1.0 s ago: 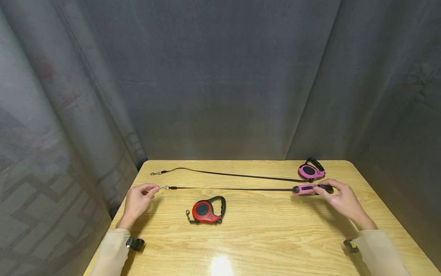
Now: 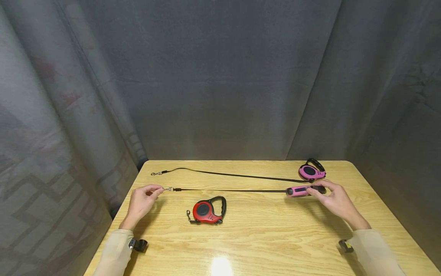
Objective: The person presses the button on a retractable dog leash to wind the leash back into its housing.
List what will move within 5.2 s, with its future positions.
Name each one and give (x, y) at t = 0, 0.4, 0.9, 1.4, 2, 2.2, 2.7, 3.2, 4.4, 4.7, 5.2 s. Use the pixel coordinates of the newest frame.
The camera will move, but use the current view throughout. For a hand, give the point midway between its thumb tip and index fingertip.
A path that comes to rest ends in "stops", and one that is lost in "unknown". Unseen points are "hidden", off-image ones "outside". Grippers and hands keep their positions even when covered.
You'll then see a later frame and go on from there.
pink retractable dog leash: (301, 191) (297, 190) (296, 191) (293, 191) (290, 191) (288, 192) (286, 192) (284, 192) (278, 194) (278, 194) (274, 194)
left hand: (163, 191) (164, 191) (168, 191) (170, 193) (172, 194) (172, 194) (173, 195) (175, 196) (183, 198) stops
right hand: (313, 190) (310, 190) (308, 190) (305, 190) (302, 191) (300, 191) (298, 191) (295, 191) (288, 193) (288, 193) (283, 194)

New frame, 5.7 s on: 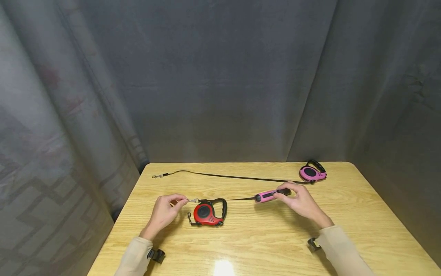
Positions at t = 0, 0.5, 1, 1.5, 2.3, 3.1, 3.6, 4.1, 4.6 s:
pink retractable dog leash: (269, 195) (266, 196) (262, 197) (260, 197) (253, 198) (249, 199) (249, 199) (249, 200) (249, 203)
left hand: (189, 203) (193, 203) (197, 205) (200, 206) (207, 205) (212, 205) (215, 206) (221, 212) (241, 205)
right hand: (279, 196) (276, 197) (271, 197) (268, 198) (262, 199) (257, 199) (257, 200) (256, 202) (258, 210)

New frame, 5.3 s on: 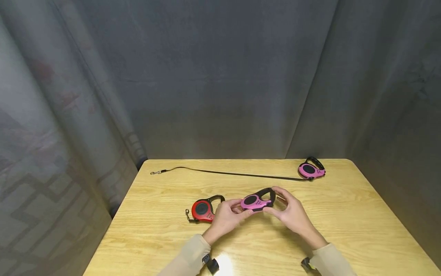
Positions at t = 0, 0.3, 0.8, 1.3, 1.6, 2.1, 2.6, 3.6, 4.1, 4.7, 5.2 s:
left hand: (253, 209) (257, 211) (255, 212) (252, 212) (245, 208) (215, 198) (197, 195) (176, 187) (168, 184) (164, 181) (161, 177)
right hand: (271, 200) (274, 205) (275, 208) (275, 206) (282, 200) (296, 194) (309, 189) (318, 181) stops

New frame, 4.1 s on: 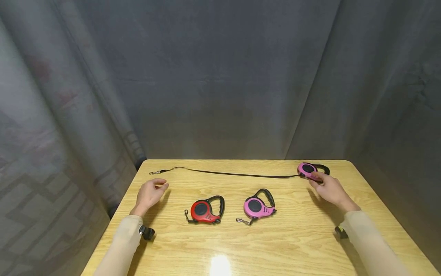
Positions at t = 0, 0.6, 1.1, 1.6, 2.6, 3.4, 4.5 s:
pink retractable dog leash: (311, 170) (311, 170) (311, 170) (312, 171) (312, 172) (318, 172) (328, 177)
left hand: (167, 185) (164, 181) (160, 178) (161, 176) (154, 183) (153, 176) (147, 174)
right hand: (316, 179) (314, 182) (315, 182) (316, 183) (319, 185) (323, 183) (339, 183)

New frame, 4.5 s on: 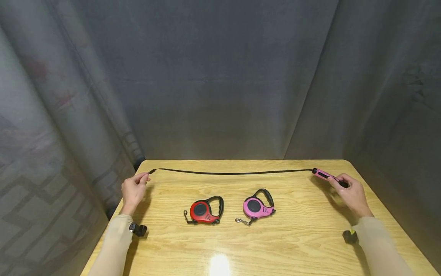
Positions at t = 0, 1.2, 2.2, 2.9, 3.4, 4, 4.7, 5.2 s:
pink retractable dog leash: (327, 176) (326, 181) (318, 182) (314, 183) (310, 185) (306, 184) (300, 186) (297, 187)
left hand: (146, 175) (151, 180) (156, 184) (157, 183) (159, 184) (162, 185) (167, 187) (171, 189)
right hand: (338, 183) (340, 181) (332, 182) (326, 183) (322, 184) (319, 184) (312, 186) (309, 187)

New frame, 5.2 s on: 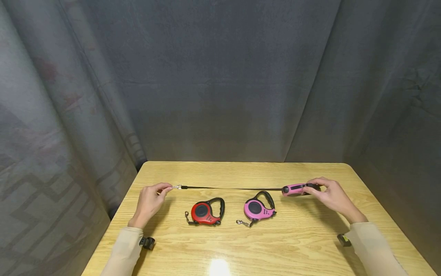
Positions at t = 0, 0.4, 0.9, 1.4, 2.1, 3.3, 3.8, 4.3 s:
pink retractable dog leash: (298, 189) (295, 189) (293, 190) (291, 191) (286, 191) (281, 192) (275, 193) (268, 193)
left hand: (172, 189) (175, 190) (178, 192) (182, 194) (186, 197) (191, 199) (195, 200) (199, 201)
right hand: (310, 189) (307, 189) (304, 190) (302, 191) (297, 191) (290, 193) (285, 194) (276, 194)

